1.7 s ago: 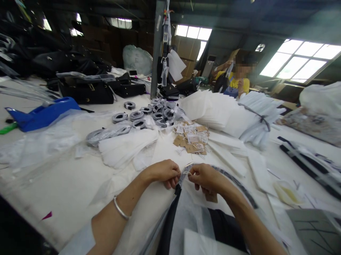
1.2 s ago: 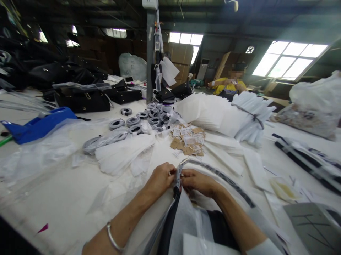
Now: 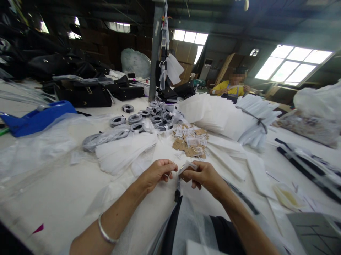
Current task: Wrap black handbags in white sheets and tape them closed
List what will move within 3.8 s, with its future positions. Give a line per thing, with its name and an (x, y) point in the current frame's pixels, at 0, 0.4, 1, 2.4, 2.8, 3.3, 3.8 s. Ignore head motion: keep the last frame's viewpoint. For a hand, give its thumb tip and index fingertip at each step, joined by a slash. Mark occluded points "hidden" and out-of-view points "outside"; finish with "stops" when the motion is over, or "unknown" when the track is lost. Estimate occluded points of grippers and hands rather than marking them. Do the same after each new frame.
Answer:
black handbag wrapped in white sheets: (202, 234) (202, 234) (202, 234) (202, 234) (202, 234) (202, 234) outside
brown hang tag: (185, 169) (183, 169) (184, 174) (169, 179) (164, 182) (162, 186) (160, 177)
left hand: (179, 167)/(177, 170) (176, 164)/(174, 166) (181, 180)/(184, 185) (163, 180)/(164, 178) (154, 181)/(158, 181) (152, 186)/(153, 187) (164, 174)/(161, 165)
right hand: (184, 173)/(184, 174) (180, 167)/(179, 174) (181, 179)/(180, 175) (175, 179)/(176, 179) (171, 182)/(175, 189) (174, 177)/(174, 183) (216, 183)/(208, 177)

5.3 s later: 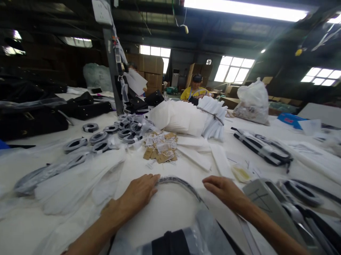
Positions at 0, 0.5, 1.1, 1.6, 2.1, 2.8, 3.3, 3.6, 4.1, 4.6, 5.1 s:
black handbag wrapped in white sheets: (173, 243) (160, 217) (161, 198) (162, 218) (163, 242) (172, 254) (171, 253) (171, 254) outside (173, 252) outside
coiled strap in plastic wrap: hidden (128, 140) (128, 140) (129, 140) (141, 180) (158, 213) (153, 194) (152, 195) (153, 198) (150, 200) (150, 197)
left hand: (156, 190)/(161, 179) (158, 186)/(159, 185) (154, 189)/(152, 187) (155, 189)/(154, 183) (152, 184)/(155, 183) (146, 169)/(151, 178) (147, 181)/(150, 184) (149, 181)/(151, 184) (153, 187)/(152, 184) stops
right hand: (205, 186)/(202, 188) (177, 184)/(174, 172) (155, 162)/(157, 163) (133, 146)/(130, 141) (165, 173)/(159, 174) (168, 204)/(165, 194) (160, 181)/(156, 180) (158, 184)/(157, 188) (171, 200)/(159, 194) (166, 202)/(157, 198) (163, 201)/(152, 191)

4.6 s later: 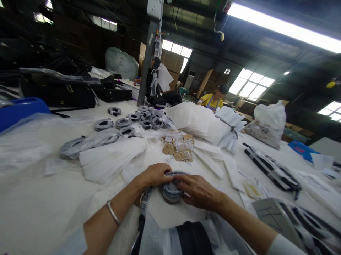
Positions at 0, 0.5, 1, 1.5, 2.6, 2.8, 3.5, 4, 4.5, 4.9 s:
black handbag wrapped in white sheets: (189, 238) (190, 241) (185, 223) (197, 187) (185, 249) (187, 248) (190, 237) (195, 242) (194, 240) (194, 249)
coiled strap in plastic wrap: (172, 189) (173, 186) (172, 188) (171, 187) (174, 194) (174, 194) (173, 183) stops
left hand: (172, 178)/(171, 176) (171, 178)/(172, 176) (170, 180)/(172, 177) (170, 183)/(171, 178) (176, 184)/(174, 182) (176, 185)/(174, 183) (173, 175)/(166, 172) (169, 175)/(167, 174) stops
right hand: (184, 194)/(177, 189) (184, 193)/(174, 182) (184, 192)/(174, 188) (177, 186)/(173, 185) (179, 201)/(180, 198) (179, 202)/(180, 201) (175, 176)/(174, 174) (235, 204)/(232, 198) (241, 209)/(233, 205) (241, 208)/(234, 206)

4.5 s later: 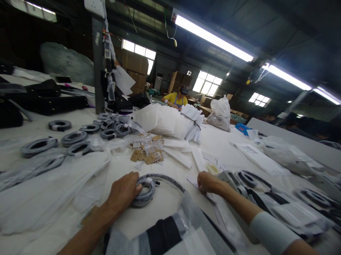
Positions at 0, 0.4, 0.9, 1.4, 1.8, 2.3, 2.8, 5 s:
black handbag wrapped in white sheets: (168, 239) (168, 248) (171, 252) (171, 250) (171, 246) (166, 242) (162, 248) (151, 214)
paper strip: (201, 190) (202, 190) (202, 190) (196, 186) (202, 170) (156, 175) (153, 191) (147, 192)
left hand: (138, 184)/(137, 183) (138, 184)/(137, 183) (139, 184)/(137, 184) (139, 184)/(137, 183) (139, 185)/(138, 183) (139, 184)/(139, 181) (139, 183)/(139, 180) (141, 171)/(141, 183)
right hand: (206, 191)/(200, 190) (206, 190)/(201, 191) (205, 189)/(201, 189) (202, 192)/(200, 192) (207, 178)/(205, 179) (158, 175)/(152, 165) (150, 193)/(147, 198) (144, 182)/(138, 178)

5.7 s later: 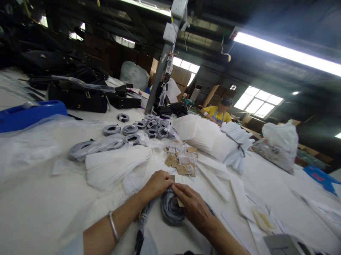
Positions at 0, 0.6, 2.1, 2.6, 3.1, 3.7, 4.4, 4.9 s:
black handbag wrapped in white sheets: (184, 252) outside outside outside outside outside outside outside
coiled strap in plastic wrap: (173, 207) (173, 207) (181, 205) (191, 234) outside outside outside outside
paper strip: (177, 194) (175, 187) (183, 197) (199, 226) outside outside hidden hidden
left hand: (171, 183)/(166, 186) (172, 185)/(172, 190) (181, 190)/(176, 197) (200, 228)/(190, 225) outside outside outside outside
right hand: (181, 199)/(170, 186) (176, 192)/(176, 194) (187, 193)/(182, 197) (214, 240)/(201, 238) outside outside outside outside

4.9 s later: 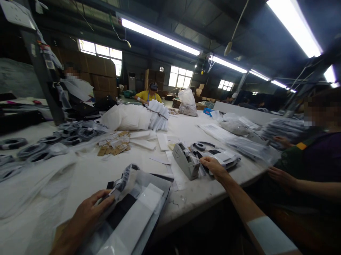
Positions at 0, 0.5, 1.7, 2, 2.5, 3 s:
black handbag wrapped in white sheets: (133, 215) (123, 235) (123, 244) (121, 249) (123, 243) (128, 234)
coiled strap in plastic wrap: (120, 186) (116, 188) (112, 192) (107, 196) (107, 198) (111, 194)
piece of clear tape: (199, 161) (202, 174) (115, 191) hidden hidden hidden
left hand: (114, 195)/(114, 195) (112, 196)/(115, 195) (113, 201)/(115, 199) (114, 200)/(115, 198) (102, 191)/(101, 183) (105, 191)/(106, 181)
right hand: (199, 161)/(200, 165) (199, 175)/(202, 180) (114, 196)/(123, 193) (116, 196)/(104, 201) (116, 199)/(114, 196) (110, 194)/(110, 188)

